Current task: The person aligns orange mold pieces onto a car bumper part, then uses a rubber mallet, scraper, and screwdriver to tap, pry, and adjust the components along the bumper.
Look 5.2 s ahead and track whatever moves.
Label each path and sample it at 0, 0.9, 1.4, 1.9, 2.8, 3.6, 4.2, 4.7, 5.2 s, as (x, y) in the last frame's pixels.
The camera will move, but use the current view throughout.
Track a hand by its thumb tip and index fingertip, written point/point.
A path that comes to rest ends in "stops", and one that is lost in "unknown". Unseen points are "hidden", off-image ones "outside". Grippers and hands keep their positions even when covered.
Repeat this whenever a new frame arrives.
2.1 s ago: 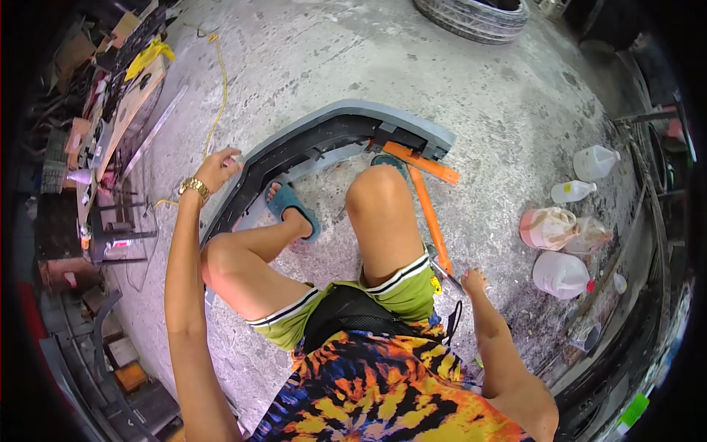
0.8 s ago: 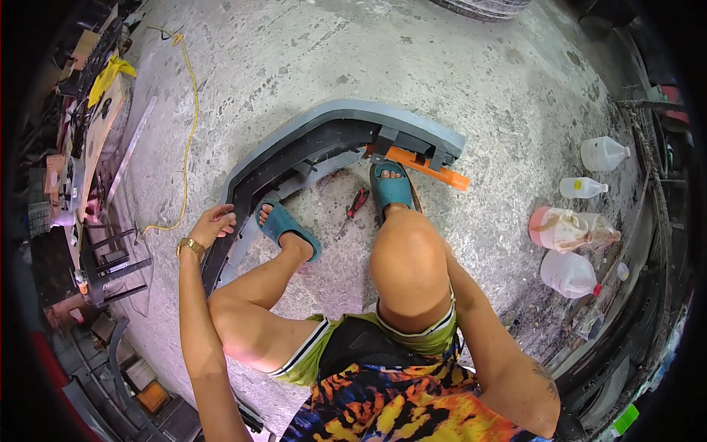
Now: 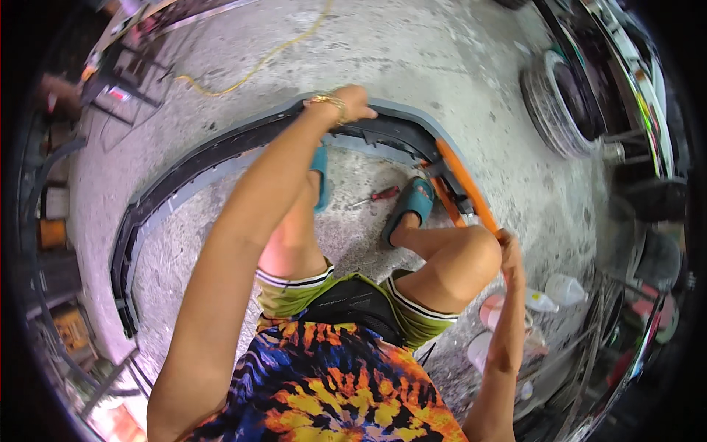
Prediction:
long orange plastic strip: (471, 189) (343, 99) (346, 100) (346, 100) (359, 116) (375, 119) (375, 119) (375, 119) (371, 112)
left hand: (368, 118)/(360, 113) (395, 130)/(375, 120) (397, 132)/(376, 128) (397, 132)/(373, 124) (389, 131)/(365, 124) (391, 131)/(364, 125) (388, 131)/(362, 125) (389, 131)/(364, 125) (384, 125)/(367, 112)
right hand: (490, 241)/(492, 233) (422, 139)/(420, 134) (426, 143)/(424, 137) (426, 143)/(424, 137) (419, 141)/(420, 133) (417, 143)/(420, 137) stops

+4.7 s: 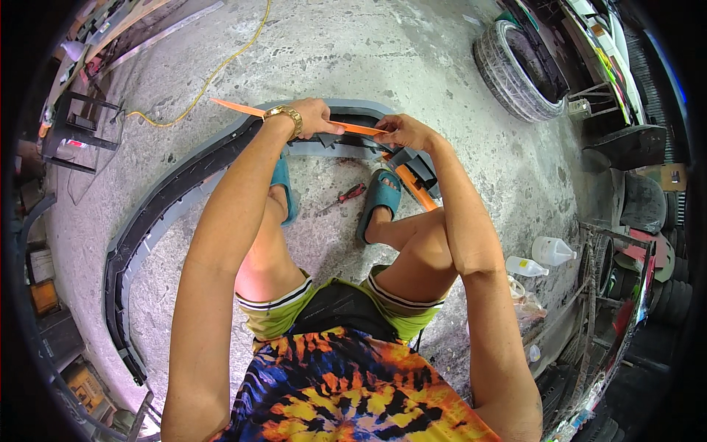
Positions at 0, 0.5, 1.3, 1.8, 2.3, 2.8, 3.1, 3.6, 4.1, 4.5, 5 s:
long orange plastic strip: (329, 123) (321, 117) (446, 265) (430, 197) (422, 201) (421, 201) (424, 200) (454, 232) (454, 290) (431, 294) (453, 331)
left hand: (344, 133)/(318, 132) (338, 128)/(320, 117) (313, 112)/(310, 100) (309, 146)/(308, 132) (301, 152)/(306, 130) (305, 150)/(305, 135) (311, 154)/(310, 138) (303, 139)/(298, 136) (320, 129)/(309, 130) (291, 89)/(283, 89) (225, 229)/(222, 216)
right hand: (375, 141)/(377, 134) (374, 142)/(375, 135) (433, 292)/(433, 292) (422, 254)/(421, 255) (425, 255)/(424, 253) (423, 247)/(421, 247) (419, 242)/(418, 244) (417, 262)/(420, 262) (411, 290)/(415, 287) (406, 299)/(413, 295) (411, 264)/(403, 263)

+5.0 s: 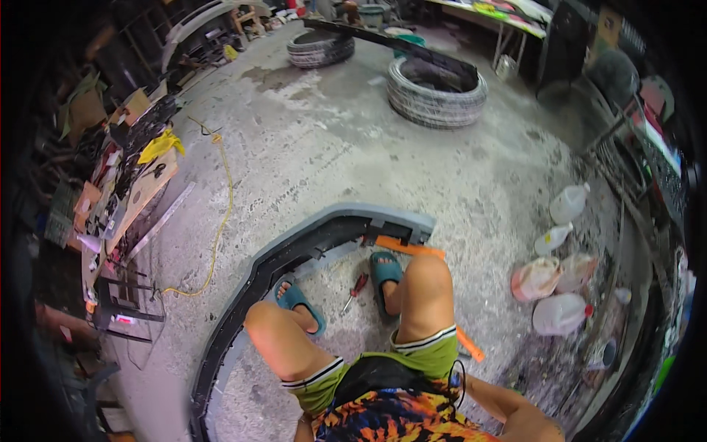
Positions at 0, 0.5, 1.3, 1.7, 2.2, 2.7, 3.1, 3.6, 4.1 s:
left hand: (274, 353)/(269, 345) (216, 382)/(235, 370) outside outside (326, 245)/(318, 236) (338, 237)/(334, 231) (332, 244)/(326, 246) (302, 245)/(300, 249) (314, 226)/(309, 228)
right hand: (436, 311)/(430, 314) (481, 287)/(469, 285) outside outside (376, 267)/(381, 261) (383, 254)/(383, 255) (421, 236)/(419, 236) (404, 276)/(405, 278) (414, 283)/(416, 281)

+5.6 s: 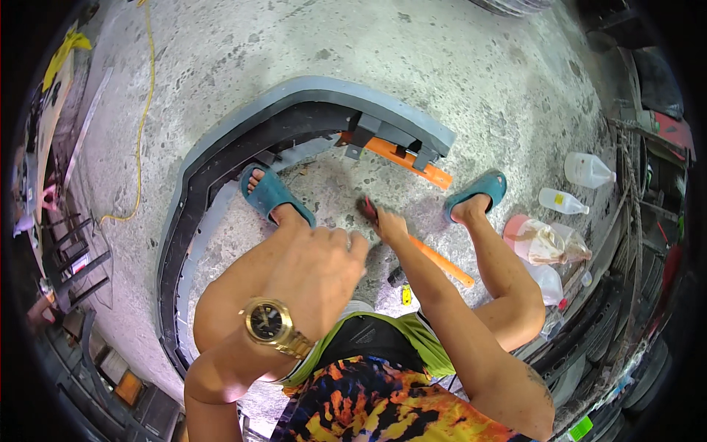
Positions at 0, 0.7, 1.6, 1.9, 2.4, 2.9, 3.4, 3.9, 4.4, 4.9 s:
long orange plastic strip: (433, 255) (433, 255) (448, 268) (438, 264) (390, 214) (416, 222) (407, 209) (418, 209) (402, 216) (405, 211)
red-handled screwdriver: (371, 214) (382, 233) (377, 210) (373, 214) (365, 218) stops
left hand: (352, 267)/(346, 254) (405, 282)/(410, 258) (377, 252)/(375, 235) (379, 256)/(382, 240) (333, 201)/(332, 196) (357, 231)/(359, 196) (412, 273)/(416, 243) (414, 280)/(417, 245) (420, 296)/(423, 254) (414, 281)/(417, 246)
right hand: (375, 222)/(380, 215) (389, 242)/(387, 233) (420, 260)/(426, 244) (411, 251)/(415, 245) (418, 241)/(421, 228) (430, 239)/(432, 245) (429, 246)/(431, 242) (434, 265)/(436, 261) (428, 226)/(429, 226) (432, 215)/(433, 218)

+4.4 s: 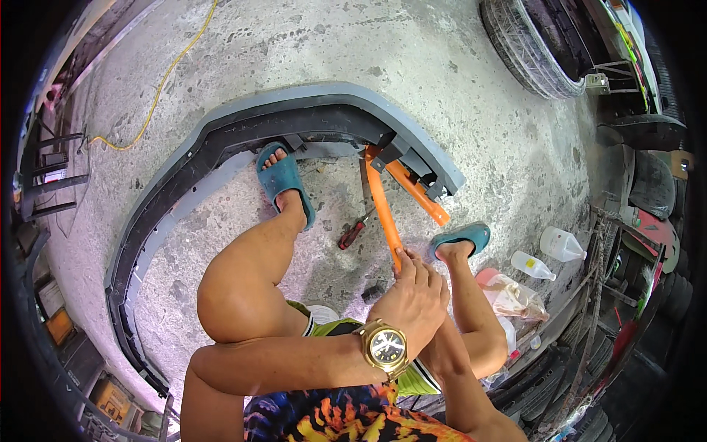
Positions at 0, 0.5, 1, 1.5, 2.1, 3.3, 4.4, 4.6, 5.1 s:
long orange plastic strip: (392, 235) (396, 232) (423, 235) (416, 214) (420, 238) (402, 217) (428, 228) (437, 224) (444, 220)
black rubber mallet: (372, 295) (372, 295) (372, 295) (372, 295) (372, 295) (372, 295) (390, 297) (437, 294) (496, 316)
left hand: (432, 299)/(443, 263) (425, 287)/(433, 257) (394, 254)/(404, 245) (413, 227)/(421, 223) (422, 272)/(432, 266) (403, 246)/(408, 240) (426, 255)/(429, 250) (431, 248)/(436, 239) (442, 241)/(447, 232)
right hand: (416, 250)/(416, 251) (422, 242)/(420, 245) (423, 243)/(420, 247) (424, 281)/(423, 282) (455, 292)/(446, 286) (420, 287)/(420, 288) (386, 300)/(391, 300) (431, 296)/(429, 298) (493, 317)/(485, 315)

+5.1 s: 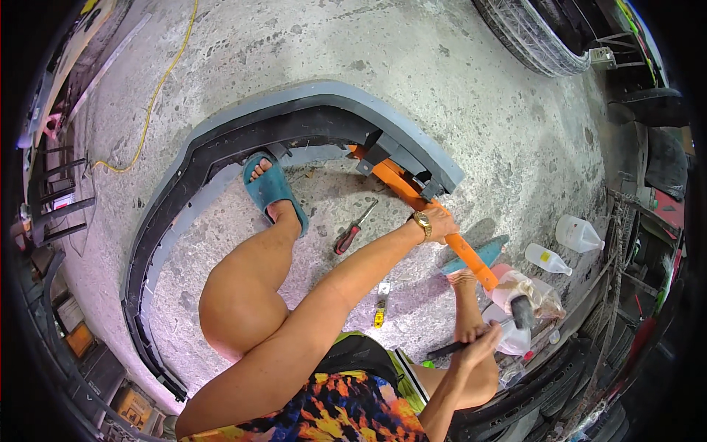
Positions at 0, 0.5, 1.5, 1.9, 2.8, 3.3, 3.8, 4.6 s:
black rubber mallet: (497, 326) (491, 309) (504, 318) (496, 303) (521, 325) (512, 321) (502, 303) (494, 306)
left hand: (442, 241)/(447, 231) (446, 236)/(449, 225) (452, 232)/(455, 221) (451, 232)/(454, 220) (454, 230)/(457, 220) (451, 231)/(456, 220) (449, 230)/(452, 219) (443, 231)/(445, 221)
right hand: (497, 323)/(489, 321) (498, 313)/(491, 313) (506, 310)/(498, 310) (517, 313)/(510, 312) (526, 320)/(518, 318) (512, 308)/(502, 310) (512, 301)/(503, 303) (501, 303)/(491, 309)

